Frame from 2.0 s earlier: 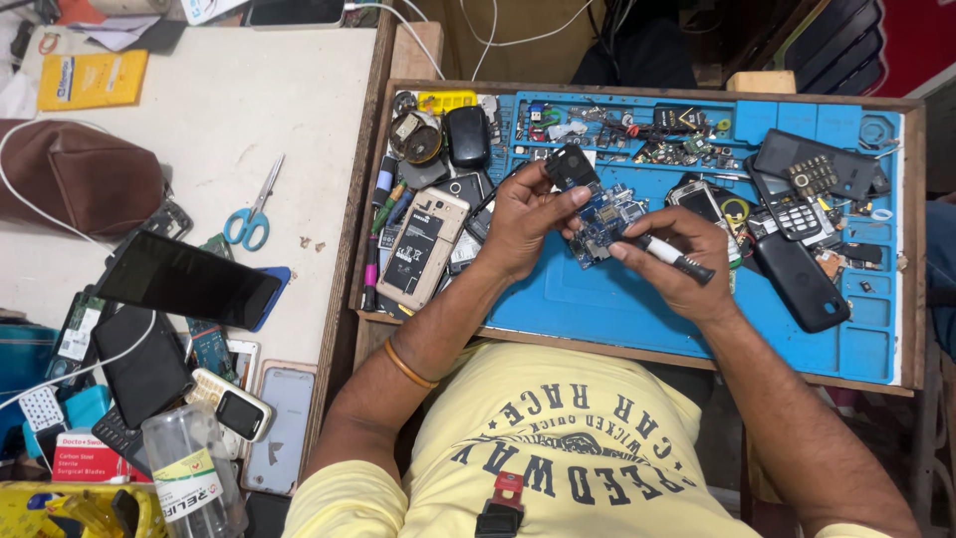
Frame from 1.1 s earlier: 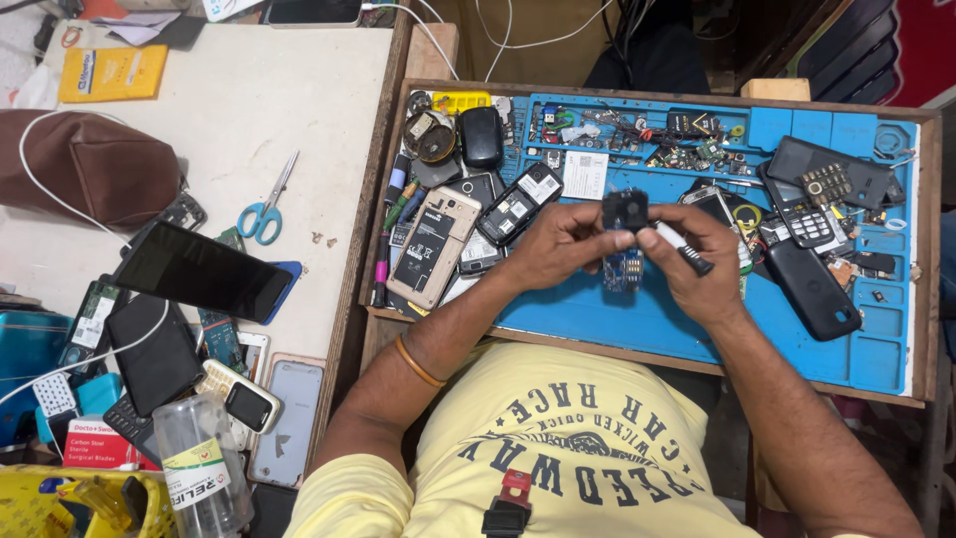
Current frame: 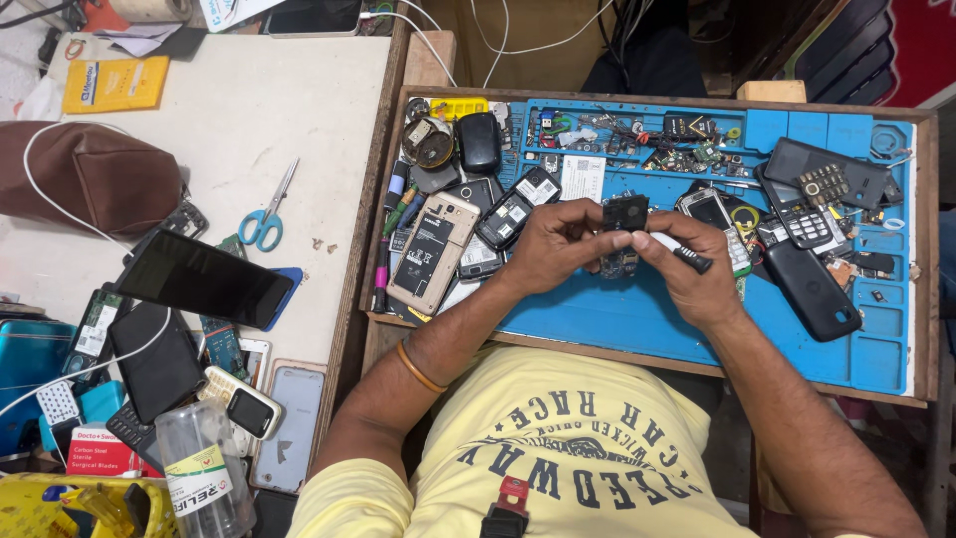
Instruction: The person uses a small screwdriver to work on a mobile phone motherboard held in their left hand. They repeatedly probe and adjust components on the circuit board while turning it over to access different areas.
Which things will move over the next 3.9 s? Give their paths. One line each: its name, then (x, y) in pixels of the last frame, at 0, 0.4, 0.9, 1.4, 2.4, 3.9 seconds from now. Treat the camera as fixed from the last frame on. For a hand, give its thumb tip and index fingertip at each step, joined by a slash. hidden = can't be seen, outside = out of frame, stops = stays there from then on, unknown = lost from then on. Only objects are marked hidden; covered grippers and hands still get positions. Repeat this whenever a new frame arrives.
blue phone motherboard with black end: (623, 233) (621, 243) (620, 239) (623, 235) (596, 209) (609, 195)
small black and white screwdriver: (672, 247) (675, 250) (676, 247) (678, 245) (655, 247) (656, 235)
left hand: (619, 241)/(617, 235) (618, 244)/(597, 245) (615, 241)/(598, 238) (615, 240)/(621, 233) (586, 200)/(589, 209) (595, 204)/(592, 190)
right hand: (639, 242)/(633, 231) (638, 249)/(636, 241) (639, 245)/(640, 239) (641, 242)/(644, 231) (618, 251)/(627, 229) (615, 253)/(641, 216)

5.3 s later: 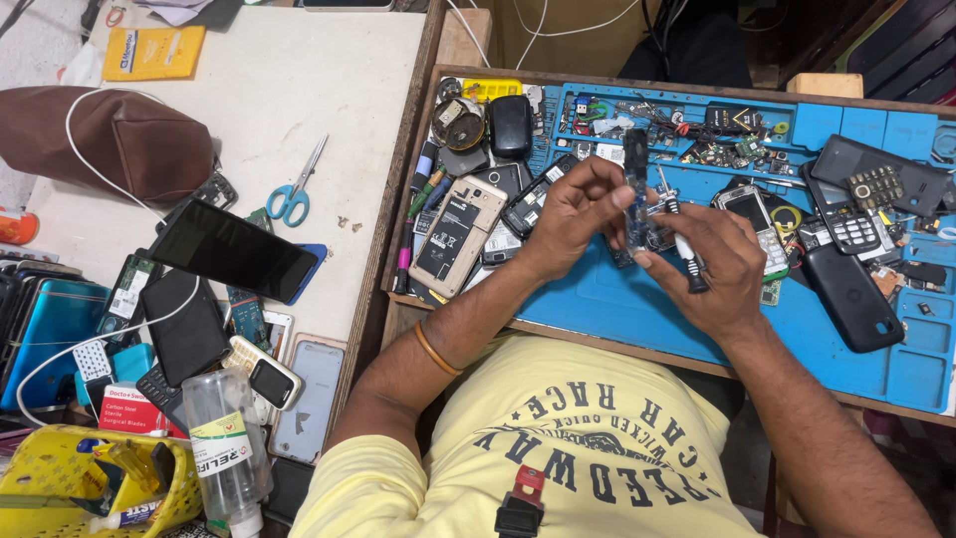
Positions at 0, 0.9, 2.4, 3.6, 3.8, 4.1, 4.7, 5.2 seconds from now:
blue phone motherboard with black end: (636, 194) (616, 174) (630, 186) (632, 188) (630, 187) (626, 182) (621, 170) (601, 155)
small black and white screwdriver: (680, 239) (692, 243) (681, 249) (657, 266) (655, 266) (653, 266) (650, 266) (659, 269)
left hand: (623, 194)/(622, 190) (607, 169)/(626, 160) (623, 182)/(645, 166) (625, 184)/(649, 178) (622, 182)/(644, 176) (608, 173)/(638, 178) (601, 171)/(638, 153) (605, 166)/(607, 124)
right hand: (636, 260)/(660, 221) (676, 239)/(689, 210) (664, 244)/(671, 216) (639, 260)/(640, 233) (635, 265)/(634, 237) (636, 264)/(634, 239) (634, 266)/(629, 239) (642, 260)/(640, 236)

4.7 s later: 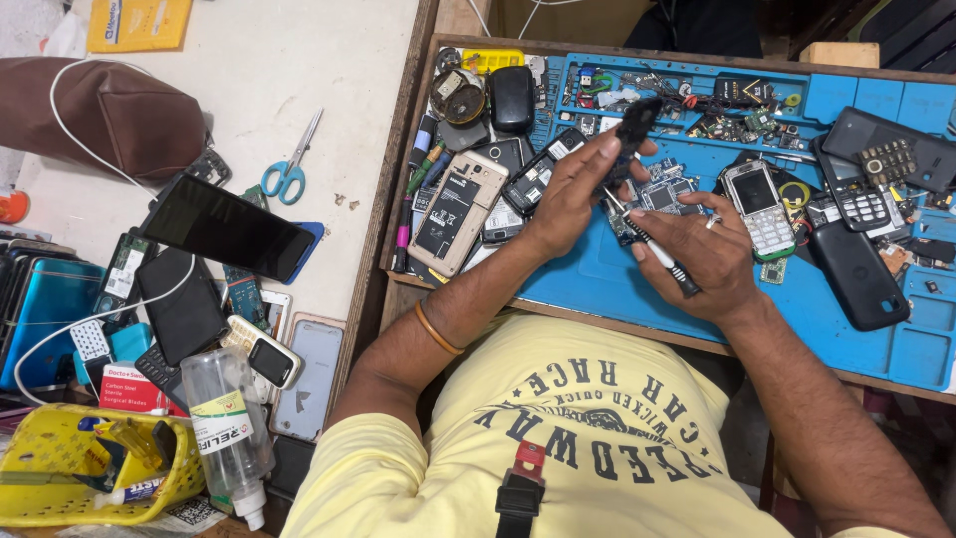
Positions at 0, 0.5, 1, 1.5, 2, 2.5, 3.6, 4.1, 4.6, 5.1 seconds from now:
blue phone motherboard with black end: (626, 145) (606, 129) (593, 130) (597, 130) (608, 136) stops
small black and white screwdriver: (654, 245) (664, 248) (687, 226) stops
left hand: (606, 145)/(644, 127) (609, 141)/(612, 96) (598, 131)/(587, 85) (593, 130)/(592, 87) (601, 136)/(613, 96) (605, 138)/(619, 101) (609, 141)/(621, 105) (611, 144)/(622, 99) (609, 143)/(631, 110) (613, 148)/(629, 110)
right hand: (638, 245)/(634, 217) (647, 239)/(645, 214) (670, 226)/(660, 209) (672, 226)/(674, 198) (673, 224)/(683, 191) (671, 225)/(679, 193) stops

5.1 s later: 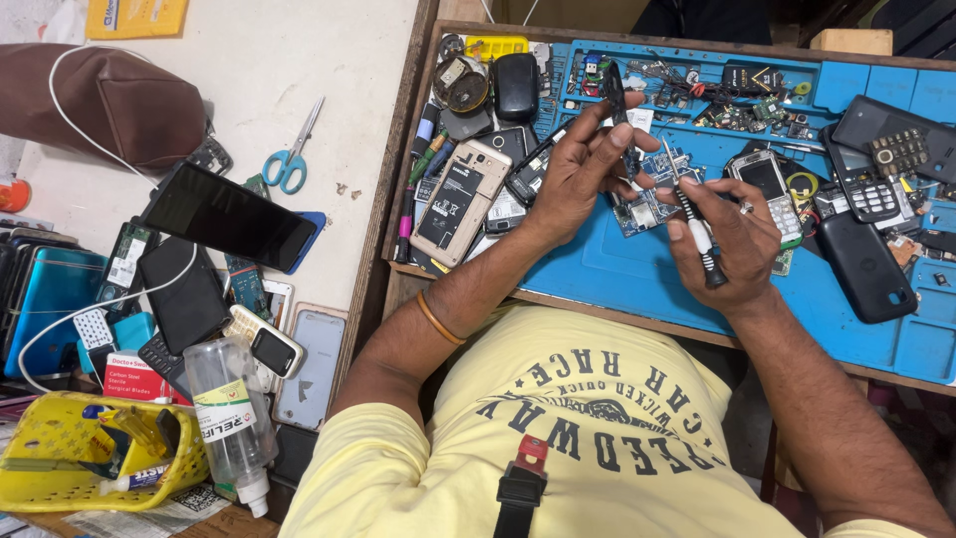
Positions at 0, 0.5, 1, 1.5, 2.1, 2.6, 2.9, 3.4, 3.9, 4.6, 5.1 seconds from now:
blue phone motherboard with black end: (620, 126) (618, 123) (618, 121) (620, 122) (622, 125) (642, 140) (646, 148) (645, 150) (648, 157) (629, 133) (626, 127)
left hand: (619, 134)/(636, 95) (618, 132)/(636, 100) (613, 129)/(636, 98) (616, 129)/(638, 102) (596, 113)/(657, 119) (617, 123)/(679, 142) (623, 129)/(683, 154) (626, 132)/(680, 153) (628, 139)/(679, 157) (608, 124)/(660, 123) (609, 124)/(653, 119)

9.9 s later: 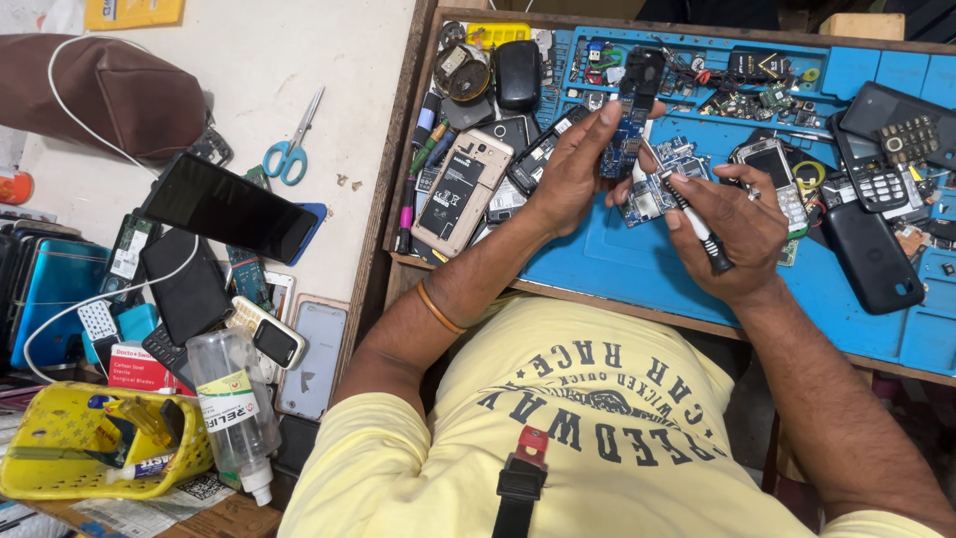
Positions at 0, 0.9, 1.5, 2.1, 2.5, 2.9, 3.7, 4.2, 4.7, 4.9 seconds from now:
blue phone motherboard with black end: (630, 115) (635, 122) (628, 110) (647, 133) (637, 124) (632, 114) (624, 106) (612, 101) stops
left hand: (606, 109)/(659, 110) (613, 116)/(664, 120) (619, 117)/(641, 86) (622, 120)/(675, 139) (615, 119)/(666, 123) (619, 119)/(648, 93) (611, 114)/(641, 88) (599, 106)/(627, 79) stops

